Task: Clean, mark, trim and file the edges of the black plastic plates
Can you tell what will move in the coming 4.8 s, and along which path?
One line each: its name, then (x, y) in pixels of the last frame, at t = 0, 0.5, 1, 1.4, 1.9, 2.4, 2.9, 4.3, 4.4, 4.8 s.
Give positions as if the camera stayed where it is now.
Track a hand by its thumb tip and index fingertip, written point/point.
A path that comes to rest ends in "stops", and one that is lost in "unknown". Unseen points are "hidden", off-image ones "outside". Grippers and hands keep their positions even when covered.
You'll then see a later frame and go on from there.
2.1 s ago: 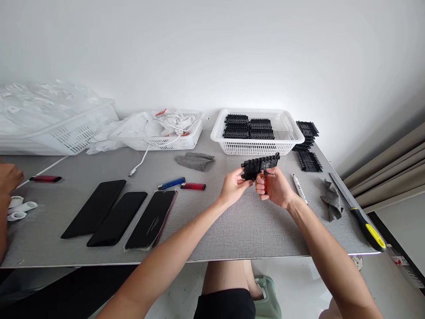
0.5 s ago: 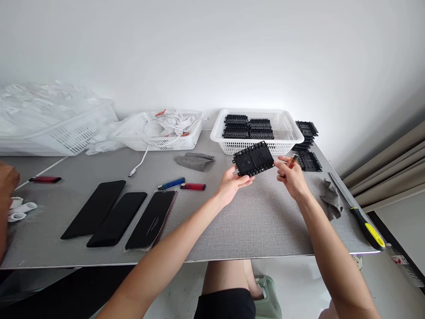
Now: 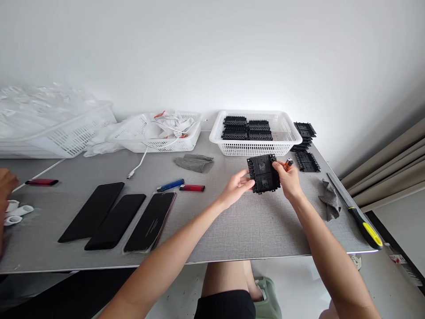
black plastic plate: (264, 173) (257, 170) (264, 172) (262, 172) (256, 168) (253, 176) (255, 162) (262, 166) (258, 165) (254, 161)
orange lighter: (287, 166) (285, 167) (264, 181) (269, 178) (268, 176) (273, 174) (270, 174) (258, 185) (262, 185) (269, 180)
left hand: (256, 181)/(256, 172) (253, 180)/(251, 173) (254, 185)/(258, 175) (254, 184)/(257, 174) (250, 179)/(251, 171) (240, 174)/(242, 166) (251, 177)/(251, 169) (249, 177)/(248, 172) (247, 175)/(246, 170) (244, 172)/(240, 168)
right hand: (273, 162)/(275, 167) (279, 159)/(279, 170) (263, 174)/(264, 183) (268, 171)/(268, 179) (272, 160)/(267, 177) (261, 173)/(267, 177) (263, 166)/(266, 173) (257, 175)/(258, 186) (261, 172)/(261, 184) (267, 170)/(268, 179)

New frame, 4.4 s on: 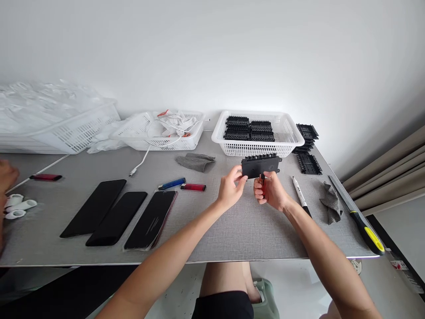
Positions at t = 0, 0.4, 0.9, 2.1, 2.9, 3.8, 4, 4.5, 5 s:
orange lighter: (263, 186) (270, 182) (271, 181) (282, 171) (284, 166) (301, 176) (301, 176) (305, 181) (305, 181)
metal file with black and yellow handle: (355, 214) (355, 214) (355, 214) (355, 214) (355, 214) (355, 214) (355, 214) (352, 209) (380, 215)
left hand: (249, 176)/(247, 171) (245, 173)/(242, 168) (246, 174)/(242, 169) (241, 171)/(240, 169) (244, 169)/(239, 156) (248, 173)/(241, 161) stops
right hand: (262, 173)/(263, 185) (269, 171)/(269, 180) (270, 171)/(270, 179) (276, 161)/(271, 166) (273, 164)/(270, 162) (304, 180)/(306, 178) (305, 180)/(305, 179) (343, 198)/(349, 199) (362, 206)/(367, 209)

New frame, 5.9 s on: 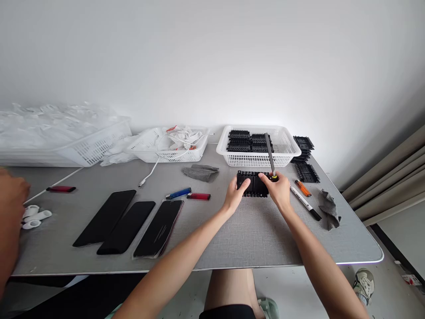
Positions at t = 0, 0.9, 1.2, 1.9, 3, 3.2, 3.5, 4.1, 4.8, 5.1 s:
black plastic plate: (253, 183) (253, 183) (253, 183) (250, 182) (250, 183) (249, 182) (248, 181) (246, 180) stops
metal file with black and yellow handle: (273, 172) (272, 172) (272, 171) (267, 186) (268, 184) (268, 182) (268, 182) (271, 182) (277, 178) (278, 179)
left hand: (249, 181)/(248, 177) (247, 180)/(247, 174) (250, 182)/(247, 174) (245, 181)/(242, 173) (245, 181)/(241, 177) (244, 180)/(240, 174) (243, 180)/(239, 174) stops
right hand: (260, 174)/(268, 181) (261, 176)/(268, 182) (269, 171)/(270, 182) (257, 183)/(269, 193) (260, 181)/(271, 190) (261, 180)/(273, 189) (262, 180)/(274, 189) (265, 179)/(275, 188) (270, 176)/(279, 188) (271, 175)/(280, 188)

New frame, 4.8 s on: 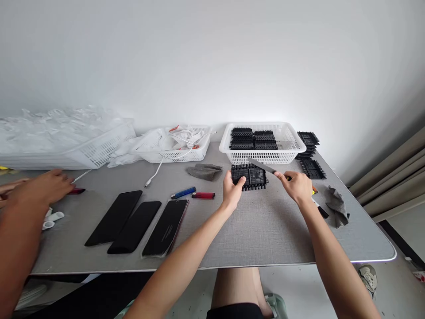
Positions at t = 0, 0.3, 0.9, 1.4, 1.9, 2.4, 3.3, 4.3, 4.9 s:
black plastic plate: (249, 177) (249, 177) (254, 180) (257, 186) (254, 182) (257, 182) (254, 186) (252, 184) (251, 184)
metal file with black and yellow handle: (282, 175) (283, 176) (279, 171) (275, 173) (273, 175) (278, 173) (269, 180) (265, 182) (273, 180)
left hand: (246, 177)/(240, 172) (245, 177)/(239, 172) (250, 179)/(246, 173) (246, 176)/(248, 181) (239, 176)/(241, 178) (248, 175)/(249, 174) (249, 180)/(246, 175) (246, 180)/(244, 178) (245, 180)/(243, 175)
right hand: (274, 173)/(284, 185) (275, 172)/(285, 185) (278, 168)/(277, 183) (266, 175)/(275, 185) (265, 175)/(271, 184) (272, 172)/(275, 181) (266, 176)/(271, 190) (265, 177)/(269, 195) (269, 176)/(273, 190)

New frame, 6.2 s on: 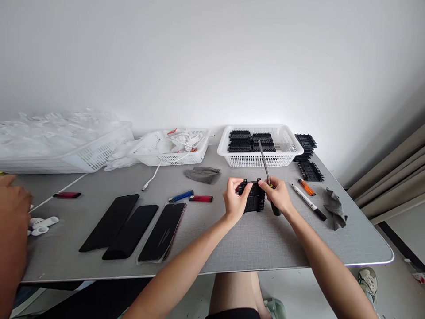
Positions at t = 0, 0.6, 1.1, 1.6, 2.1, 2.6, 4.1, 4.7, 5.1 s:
black plastic plate: (252, 196) (254, 194) (253, 190) (250, 185) (250, 185) (250, 187) (249, 186) (255, 188) (259, 185)
metal file with black and yellow handle: (268, 178) (271, 176) (273, 175) (266, 185) (266, 185) (266, 185) (268, 180) (271, 177) (278, 176)
left hand: (250, 184)/(244, 182) (252, 183)/(244, 178) (250, 183)/(249, 179) (243, 182)/(245, 182) (243, 182)/(245, 182) (244, 183)/(246, 183) (232, 176)/(229, 182) (246, 177)/(241, 177) (252, 181)/(250, 179)
right hand: (258, 182)/(266, 189) (260, 180)/(268, 187) (265, 176)/(271, 186) (262, 181)/(275, 196) (263, 182)/(277, 195) (264, 181)/(276, 196) (260, 184)/(268, 191) (265, 177)/(272, 189) (270, 174)/(271, 184)

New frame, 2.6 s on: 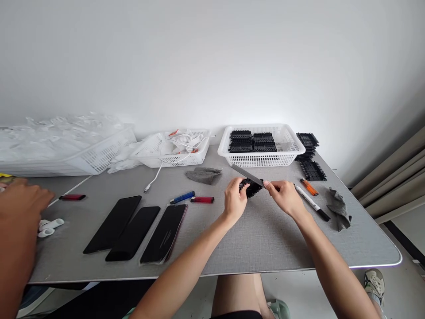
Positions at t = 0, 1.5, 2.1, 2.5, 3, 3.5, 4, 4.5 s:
black plastic plate: (251, 187) (250, 187) (256, 189) (260, 185) (257, 185) (255, 184) (254, 183) (252, 182)
metal file with black and yellow handle: (267, 185) (270, 180) (273, 177) (280, 175) (273, 184) (275, 183) (275, 182) (283, 178)
left hand: (245, 183)/(247, 183) (233, 176)/(230, 182) (247, 177)/(242, 177) (253, 182)/(251, 179) (251, 182)/(249, 179) (249, 180)/(246, 178) (249, 179)/(246, 178) (247, 178)/(243, 178)
right hand: (265, 181)/(278, 197) (261, 184)/(269, 191) (266, 177)/(273, 189) (271, 174)/(273, 184) (266, 180)/(273, 190) (270, 178)/(278, 189) (271, 178)/(279, 187) (276, 175)/(282, 186)

